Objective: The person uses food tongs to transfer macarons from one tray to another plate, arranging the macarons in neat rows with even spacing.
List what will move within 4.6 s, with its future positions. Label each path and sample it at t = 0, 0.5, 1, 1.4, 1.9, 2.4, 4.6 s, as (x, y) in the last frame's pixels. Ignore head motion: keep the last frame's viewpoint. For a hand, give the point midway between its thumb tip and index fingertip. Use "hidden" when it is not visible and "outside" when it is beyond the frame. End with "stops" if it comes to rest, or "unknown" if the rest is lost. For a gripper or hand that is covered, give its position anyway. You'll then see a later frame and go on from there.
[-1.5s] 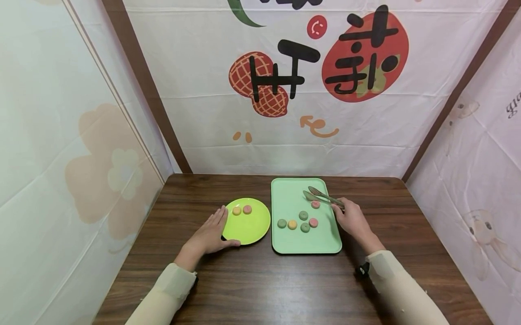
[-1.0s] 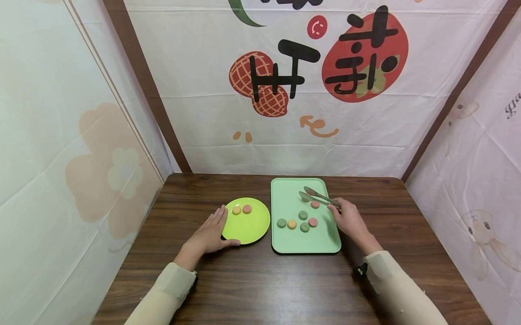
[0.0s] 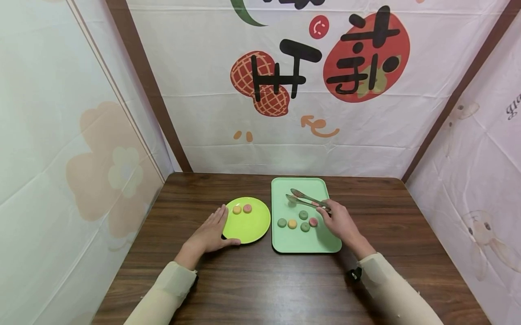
metal food tongs: (308, 200) (301, 202) (295, 203) (290, 204) (283, 205) (278, 207) (272, 209)
pink macaron: (295, 196) (288, 198) (281, 198) (276, 200) (269, 202) (265, 204) (259, 209)
right hand: (307, 206) (301, 206) (295, 211) (291, 211) (283, 214) (279, 213) (271, 213)

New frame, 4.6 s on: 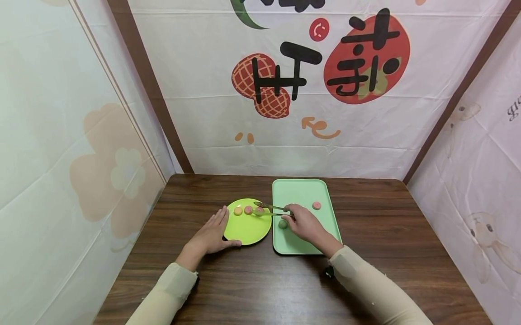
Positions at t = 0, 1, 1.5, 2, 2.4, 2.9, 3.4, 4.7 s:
metal food tongs: (273, 210) (272, 211) (272, 211) (277, 210) (283, 209) (291, 211) (296, 214) (298, 224)

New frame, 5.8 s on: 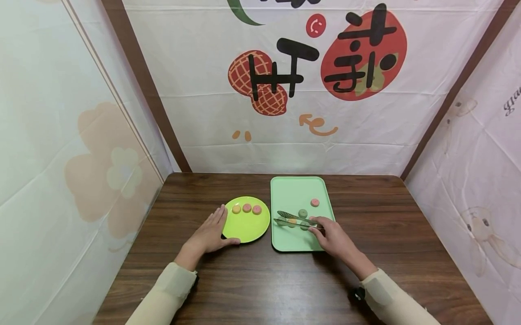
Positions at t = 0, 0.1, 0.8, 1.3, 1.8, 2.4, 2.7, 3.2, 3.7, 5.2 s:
metal food tongs: (296, 220) (296, 220) (291, 216) (281, 215) (276, 215) (267, 216) (261, 215) (256, 215) (252, 216) (249, 217)
green macaron: (282, 219) (282, 219) (276, 214) (267, 213) (262, 213) (253, 215) (248, 214) (242, 214) (239, 216) (235, 218)
right hand: (298, 225) (298, 225) (293, 223) (285, 221) (279, 221) (269, 220) (264, 219) (259, 219) (255, 219) (250, 220)

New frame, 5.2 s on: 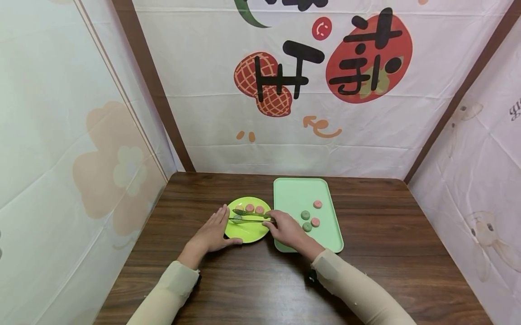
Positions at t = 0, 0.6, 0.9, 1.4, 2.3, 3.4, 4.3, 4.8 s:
metal food tongs: (252, 218) (253, 215) (259, 214) (272, 212) (296, 211) (309, 221) (311, 225) (311, 225)
right hand: (253, 220) (256, 218) (262, 217) (275, 217) (298, 218) (311, 228) stops

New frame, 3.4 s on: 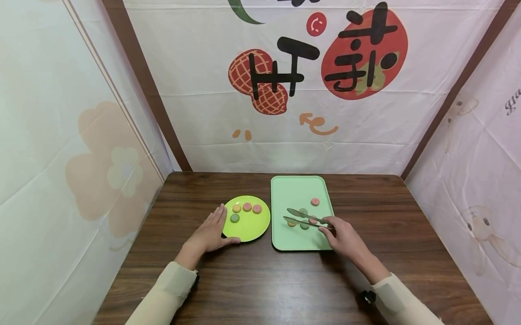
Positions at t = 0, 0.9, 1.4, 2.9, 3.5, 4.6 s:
metal food tongs: (306, 219) (308, 223) (308, 223) (303, 220) (296, 217) (282, 216)
yellow macaron: (291, 223) (291, 223) (292, 221) (288, 217) (280, 215) (266, 214)
right hand: (309, 226) (310, 228) (310, 229) (305, 226) (298, 224) (285, 222)

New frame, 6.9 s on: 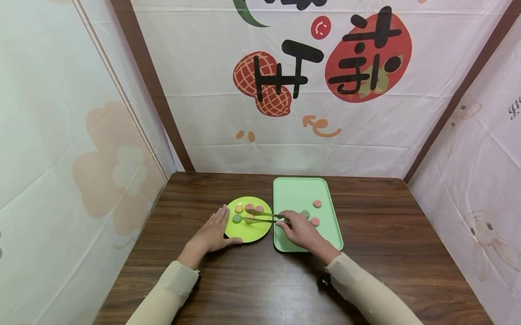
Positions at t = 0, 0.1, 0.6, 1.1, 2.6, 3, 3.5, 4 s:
metal food tongs: (265, 218) (265, 217) (263, 217) (264, 218) (273, 215) (281, 213) (291, 211) (301, 210)
right hand: (266, 220) (266, 220) (264, 221) (264, 221) (276, 221) (283, 220) (291, 218) (301, 218)

